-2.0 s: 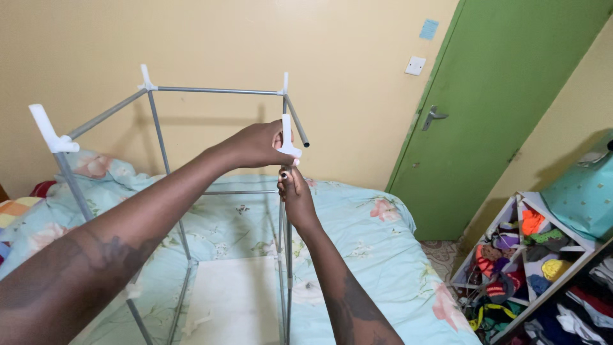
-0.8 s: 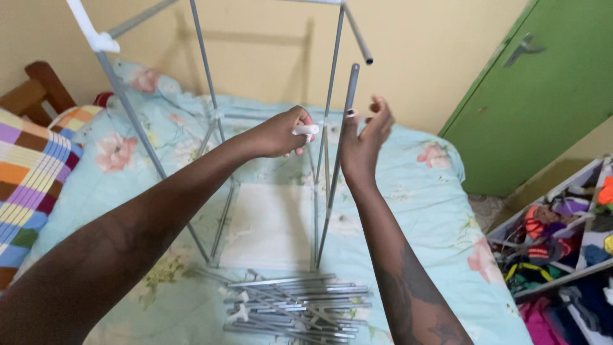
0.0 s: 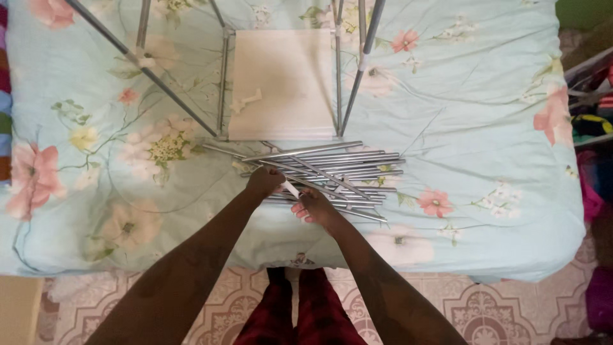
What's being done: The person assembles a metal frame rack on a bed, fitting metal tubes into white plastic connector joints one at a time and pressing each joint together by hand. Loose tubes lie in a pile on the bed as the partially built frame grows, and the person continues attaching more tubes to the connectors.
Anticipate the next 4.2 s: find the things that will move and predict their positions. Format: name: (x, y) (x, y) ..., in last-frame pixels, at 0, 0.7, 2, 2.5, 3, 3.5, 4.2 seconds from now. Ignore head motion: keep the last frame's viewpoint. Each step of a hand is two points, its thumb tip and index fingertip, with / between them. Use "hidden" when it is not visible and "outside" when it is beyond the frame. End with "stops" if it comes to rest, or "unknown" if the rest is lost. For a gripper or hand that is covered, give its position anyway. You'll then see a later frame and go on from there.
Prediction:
white plastic corner connector: (291, 189) (322, 214) stops
grey metal tube: (374, 25) (374, 25) outside outside outside outside outside
left hand: (287, 175)/(286, 177) (271, 164)/(266, 157) outside (376, 10)/(377, 12) (381, 7)/outside (362, 33)/(368, 27) (370, 36)/(371, 33)
right hand: (297, 192)/(294, 193) (288, 187)/(288, 183) (370, 30)/outside (357, 50)/(349, 48) (352, 60)/(353, 47) (352, 54)/(347, 33) (348, 59)/(348, 50)

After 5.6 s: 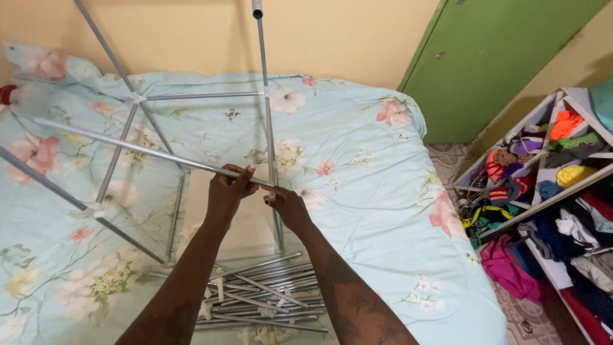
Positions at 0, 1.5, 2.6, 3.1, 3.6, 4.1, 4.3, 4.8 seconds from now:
grey metal tube: (155, 153) (239, 314) hidden hidden hidden hidden hidden hidden
left hand: (250, 167)/(247, 176) (219, 300)/(225, 301) (179, 225)/(183, 214) outside outside outside outside outside
right hand: (266, 199)/(261, 185) (278, 316)/(275, 295) (213, 233)/(207, 233) (41, 122)/(42, 113) outside outside outside outside

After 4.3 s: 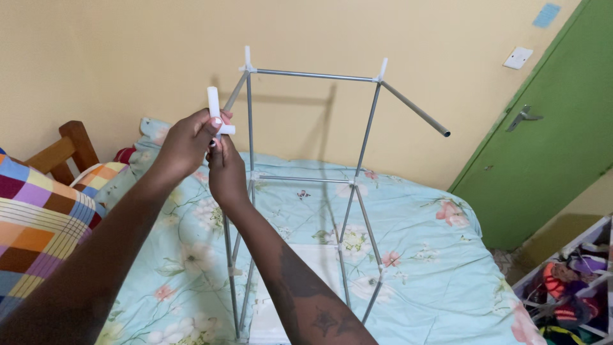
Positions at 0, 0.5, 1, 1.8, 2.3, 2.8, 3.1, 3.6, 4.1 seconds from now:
white plastic corner connector: (216, 117) (196, 129) (207, 123) (198, 124) (203, 106) (227, 126) (232, 119) (225, 113) (258, 111)
left hand: (219, 119)/(228, 122) (186, 124)/(214, 129) (206, 118)/(218, 128) (218, 116)/(209, 132) (219, 99)/(214, 115) (217, 153)/(230, 157) (225, 150)/(243, 168) (242, 150)/(243, 161) (261, 143)/(256, 158)
right hand: (214, 140)/(208, 139) (194, 166)/(189, 178) (204, 168)/(204, 173) (198, 173)/(199, 181) (209, 155)/(208, 162) (233, 181)/(244, 175) (237, 136)/(231, 143) (217, 121)/(219, 122) (248, 123)/(247, 125)

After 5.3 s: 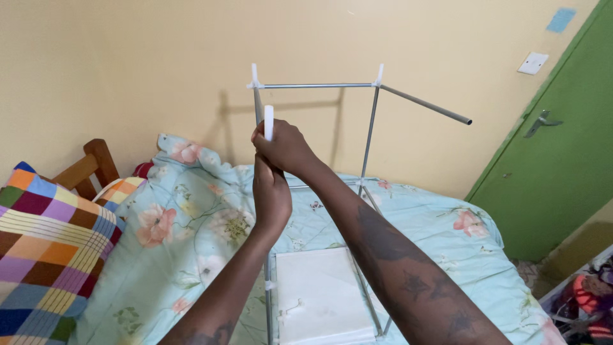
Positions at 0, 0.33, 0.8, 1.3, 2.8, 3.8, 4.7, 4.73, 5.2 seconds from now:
white plastic corner connector: (269, 129) (264, 130) (264, 128) (251, 40) (269, 132) (269, 138) (280, 146) (279, 147) (276, 143)
partly built metal rack frame: (320, 224) (318, 226) (317, 225) (319, 231) (331, 232) stops
left hand: (274, 160)/(275, 149) (266, 157)/(270, 165) (262, 156)/(272, 171) (254, 161)/(268, 176) (273, 121)/(277, 128) (280, 109)/(300, 126) (275, 106)/(292, 120) (275, 106)/(291, 120) (276, 115)/(288, 124)
right hand: (257, 138)/(259, 142) (252, 142)/(252, 146) (255, 139)/(252, 145) (229, 66)/(233, 74) (255, 146)/(259, 133) (282, 135)/(264, 144) (300, 135)/(283, 150) (295, 135)/(283, 153) (282, 161)/(283, 143)

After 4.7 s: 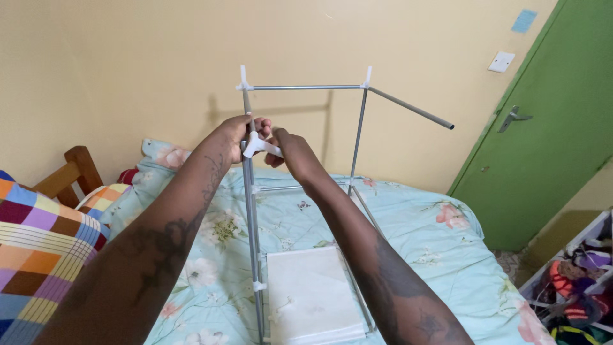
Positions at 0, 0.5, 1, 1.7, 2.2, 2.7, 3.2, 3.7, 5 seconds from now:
white plastic corner connector: (259, 146) (254, 142) (270, 122) (251, 149) (251, 144) (272, 135) (253, 146) (257, 144) (250, 145)
left hand: (253, 107)/(270, 120) (255, 116)/(267, 124) (260, 112)/(268, 118) (259, 109)/(275, 120) (258, 109)/(274, 125) (272, 104)/(279, 118) (253, 110)/(261, 128) (252, 112)/(259, 126) (262, 116)/(267, 123)
right hand: (272, 133)/(262, 151) (260, 158)/(260, 141) (250, 133)/(270, 131) (270, 139)/(290, 113) (261, 134)/(279, 136) (271, 144)/(281, 123) (258, 136)/(254, 159) (263, 164)/(262, 128) (266, 159)/(258, 139)

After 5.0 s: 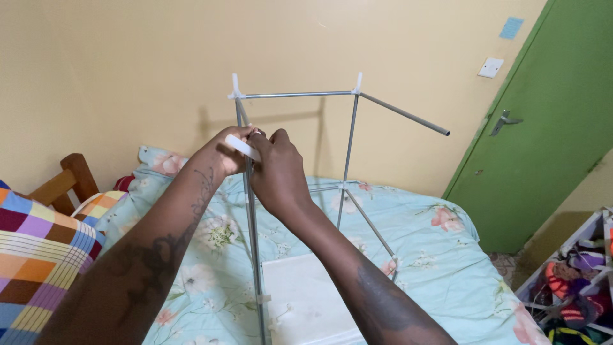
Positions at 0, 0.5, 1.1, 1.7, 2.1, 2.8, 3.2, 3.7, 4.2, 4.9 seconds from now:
white plastic corner connector: (245, 149) (235, 176) (248, 154) (246, 148) (291, 174) outside outside outside outside hidden
partly built metal rack frame: (311, 230) (310, 229) (312, 229) (309, 229) (325, 277) (325, 277) (325, 277) (325, 277) (325, 277) (310, 228)
left hand: (258, 122)/(262, 128) (261, 122)/(265, 130) (256, 111)/(270, 127) (246, 118)/(244, 125) (211, 110)/(188, 99) outside outside outside (285, 260)/(296, 246) (232, 157)/(243, 152)
right hand: (261, 163)/(253, 143) (252, 174)/(235, 162) (255, 150)/(246, 157) (255, 163)/(256, 141) (290, 186)/(294, 169) outside outside outside (294, 270)/(290, 263) (267, 152)/(257, 156)

